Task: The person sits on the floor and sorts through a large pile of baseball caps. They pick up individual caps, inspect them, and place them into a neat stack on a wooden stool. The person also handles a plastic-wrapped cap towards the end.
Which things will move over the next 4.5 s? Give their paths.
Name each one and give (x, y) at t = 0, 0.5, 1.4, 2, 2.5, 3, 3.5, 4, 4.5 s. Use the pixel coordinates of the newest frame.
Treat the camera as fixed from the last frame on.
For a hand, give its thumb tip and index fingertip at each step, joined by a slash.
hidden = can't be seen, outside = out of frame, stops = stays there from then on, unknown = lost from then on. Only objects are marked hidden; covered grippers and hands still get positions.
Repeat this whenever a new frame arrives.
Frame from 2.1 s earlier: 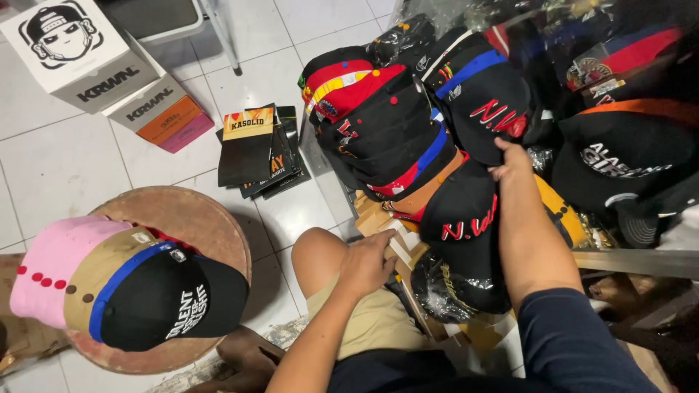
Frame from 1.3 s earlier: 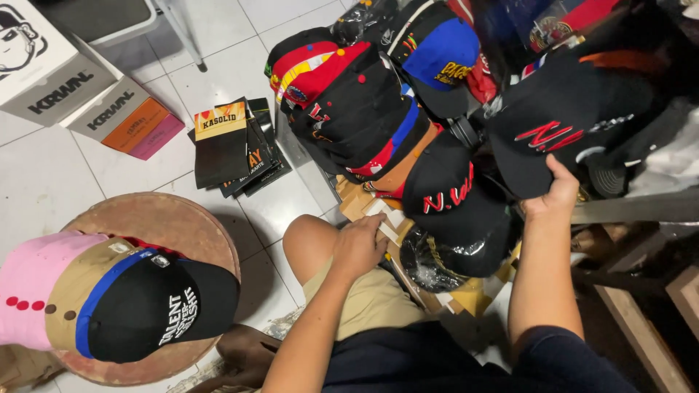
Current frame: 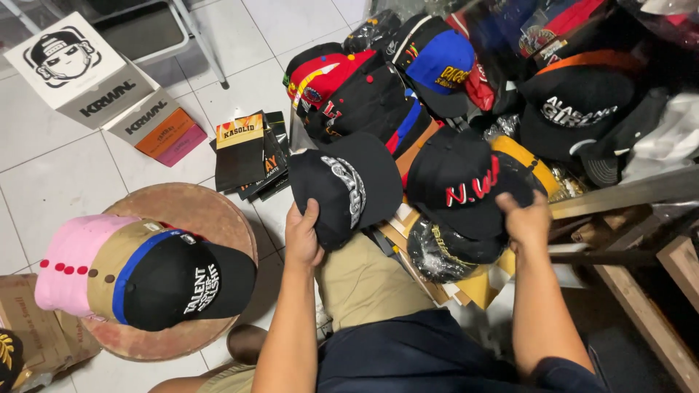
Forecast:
black cap with white-grey logo: (345, 188) (376, 207) (386, 220) (356, 251) (346, 227) (342, 228) (354, 256) (356, 267) (357, 267)
blue and black cap with yellow lettering: (440, 66) (440, 66) (440, 66) (440, 66) (440, 66) (440, 66) (440, 66) (457, 68) (449, 70)
left hand: (310, 197)/(317, 187) (343, 212)/(349, 207) (355, 212)/(339, 207) (334, 243)/(309, 221) (260, 251)/(265, 220) (336, 281)/(335, 245) (337, 299)/(342, 274) (336, 306)/(339, 281) (335, 306)/(339, 279)
right hand: (497, 193)/(524, 189) (496, 187)/(514, 190) (456, 221)/(433, 211) (398, 247)/(392, 236) (390, 238)/(385, 223) (385, 246)/(373, 237) (479, 119)/(476, 122) (488, 123)/(487, 122) (468, 121)/(464, 130)

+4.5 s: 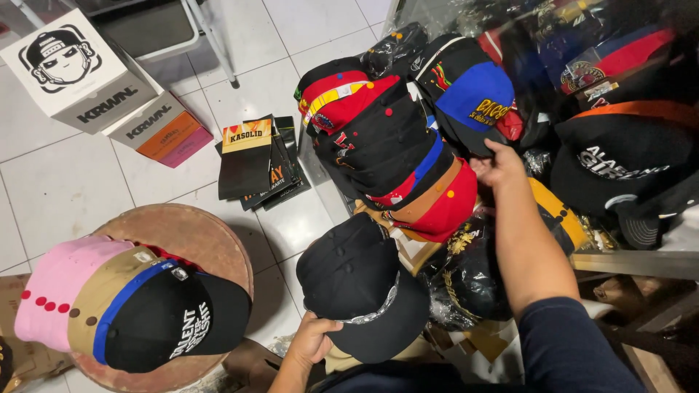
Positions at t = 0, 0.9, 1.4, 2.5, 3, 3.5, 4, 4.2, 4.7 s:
blue and black cap with yellow lettering: (474, 98) (513, 85) (465, 80) (461, 85) (500, 93) (515, 178) (475, 143) stops
white cap with red lettering and brown brim: hidden hidden hidden hidden (444, 68) (444, 68) (444, 68) (450, 69) (482, 3)
right hand: (487, 141)/(482, 150) (512, 137)/(508, 135) (490, 121)/(483, 116) (501, 122)/(489, 111) (511, 147)/(505, 134) (552, 219)/(546, 198) (486, 89)/(490, 72) (465, 115)/(469, 111) (525, 47)/(521, 23)

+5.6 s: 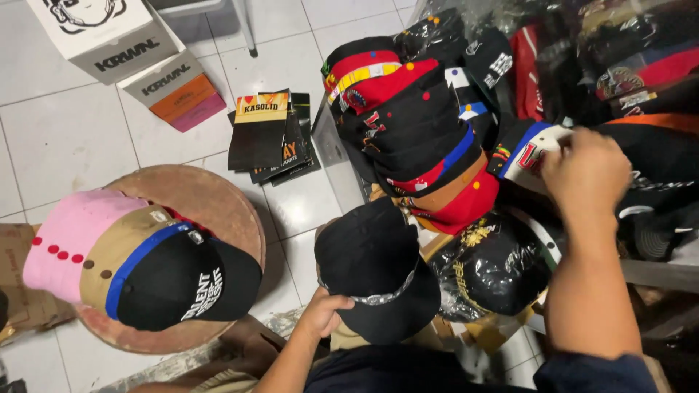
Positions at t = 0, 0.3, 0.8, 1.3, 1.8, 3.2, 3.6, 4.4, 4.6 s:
black cap with white-grey logo: (376, 273) (378, 278) (376, 276) (353, 249) (271, 231) hidden hidden hidden hidden
black cap with white HYPE lettering: (490, 63) (497, 70) (497, 49) (522, 132) (395, 273) (310, 281) (344, 279) (224, 210) (222, 211)
stack of pink, tan, blue and black caps: (141, 262) (141, 262) (141, 262) (141, 262) (141, 262) (141, 262) (141, 262) (165, 292) (151, 294)
left hand: (348, 305)/(356, 278) (351, 314)/(358, 286) (346, 319)/(353, 291) (346, 297)/(351, 269) (326, 279)/(326, 256) (302, 316)/(295, 283) (330, 327)/(305, 281) (133, 316)/(114, 312) (118, 325)/(101, 317)
right hand: (559, 150)/(573, 147) (507, 113)/(515, 107) (510, 81)/(512, 85) (552, 199)/(544, 172) (418, 333)/(390, 337) (373, 301)/(358, 267) (399, 266)/(379, 236) (282, 205)/(257, 184) (281, 208)/(258, 189)

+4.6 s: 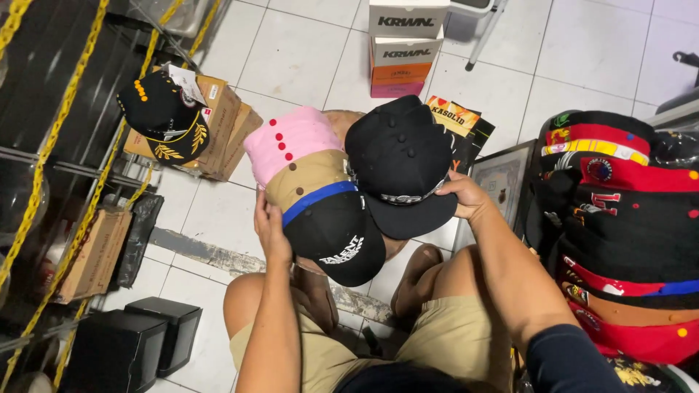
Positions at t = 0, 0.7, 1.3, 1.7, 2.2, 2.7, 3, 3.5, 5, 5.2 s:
stack of pink, tan, blue and black caps: (313, 194) (305, 192) (319, 177) stops
black cap with red N.W.A lettering: hidden hidden hidden hidden hidden hidden (619, 197) (628, 195) (660, 264) (551, 265)
left hand: (278, 200)/(263, 185) (243, 211)/(257, 193) (257, 249)/(230, 226) (259, 252)/(235, 235) (266, 250)/(237, 234) (270, 247)/(242, 234) (354, 258)/(352, 249) (599, 183)/(605, 172) (559, 267)/(578, 240) (499, 289)/(500, 249)
right hand: (437, 195)/(428, 167) (423, 206)/(437, 175) (558, 227)/(570, 197) (609, 205)/(655, 166) (616, 227)/(647, 205) (630, 228)/(636, 237) (625, 234)/(634, 239) (624, 233)/(642, 217) outside (584, 257)/(617, 245)

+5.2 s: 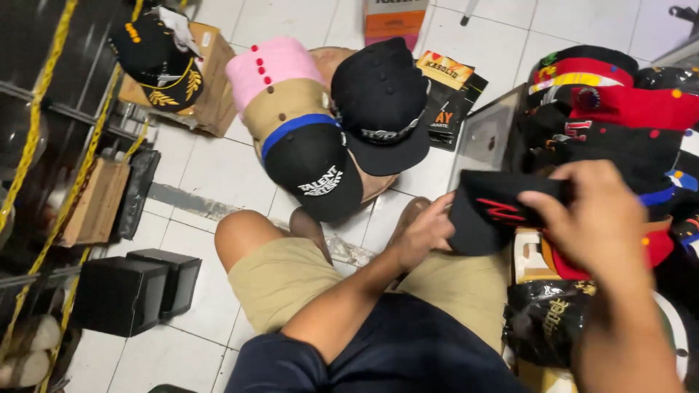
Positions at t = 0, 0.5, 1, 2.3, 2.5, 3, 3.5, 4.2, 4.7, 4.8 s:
black cap with white HYPE lettering: (381, 107) (381, 107) (368, 107) (370, 240) (374, 234) (379, 125) (373, 119) (373, 110) (358, 99) (358, 99)
black cap with red N.W.A lettering: (505, 211) (398, 187) (477, 157) (370, 106) (367, 106) hidden hidden hidden hidden hidden
left hand: (455, 235)/(460, 199) (382, 233)/(369, 202) (396, 134)/(361, 92) (357, 280)/(342, 254) (358, 269)/(345, 244) (392, 140)/(380, 112) (373, 111)/(341, 54) (394, 128)/(376, 57) (471, 214)/(486, 186) (486, 200)/(501, 180)
right hand: (532, 198)/(563, 185) (457, 184)/(461, 171) (481, 199)/(487, 181) (393, 150)/(397, 144) (385, 153)/(413, 159) (418, 169)/(415, 164) (386, 156)/(407, 163) (586, 107)/(614, 97) (576, 141)/(591, 140) (559, 168)/(573, 157)

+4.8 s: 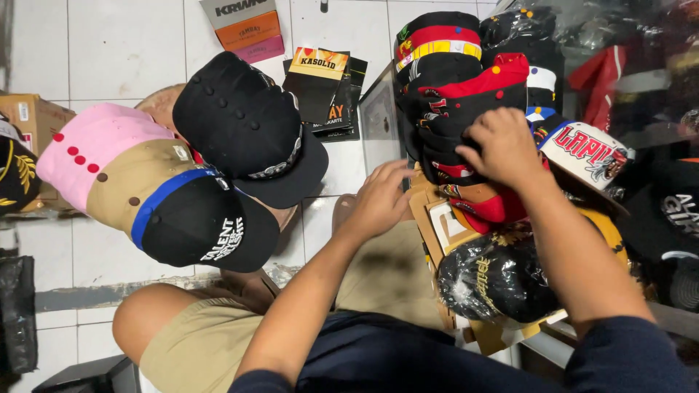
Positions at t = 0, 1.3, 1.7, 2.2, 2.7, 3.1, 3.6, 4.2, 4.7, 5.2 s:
black cap with small white logo: hidden (484, 117) (472, 119) (515, 112) (561, 125) (338, 197) (312, 164) (274, 146) (267, 140) (264, 147)
left hand: (407, 197)/(415, 172) (445, 131)/(460, 96) (454, 134)/(449, 91) (453, 153)/(448, 84) (438, 124)/(438, 106) (317, 219)/(311, 199) (289, 203)/(261, 200) (268, 176)/(232, 141) (246, 120)/(195, 78) (241, 139)/(194, 84)
right hand: (463, 144)/(472, 130) (502, 188)/(508, 180) (482, 133)/(500, 86) (521, 144)/(555, 128) (557, 201)/(539, 185) (335, 204)/(350, 164) (312, 183)/(349, 152) (289, 185)/(320, 140) (275, 179)/(314, 126) (324, 157)/(344, 136)

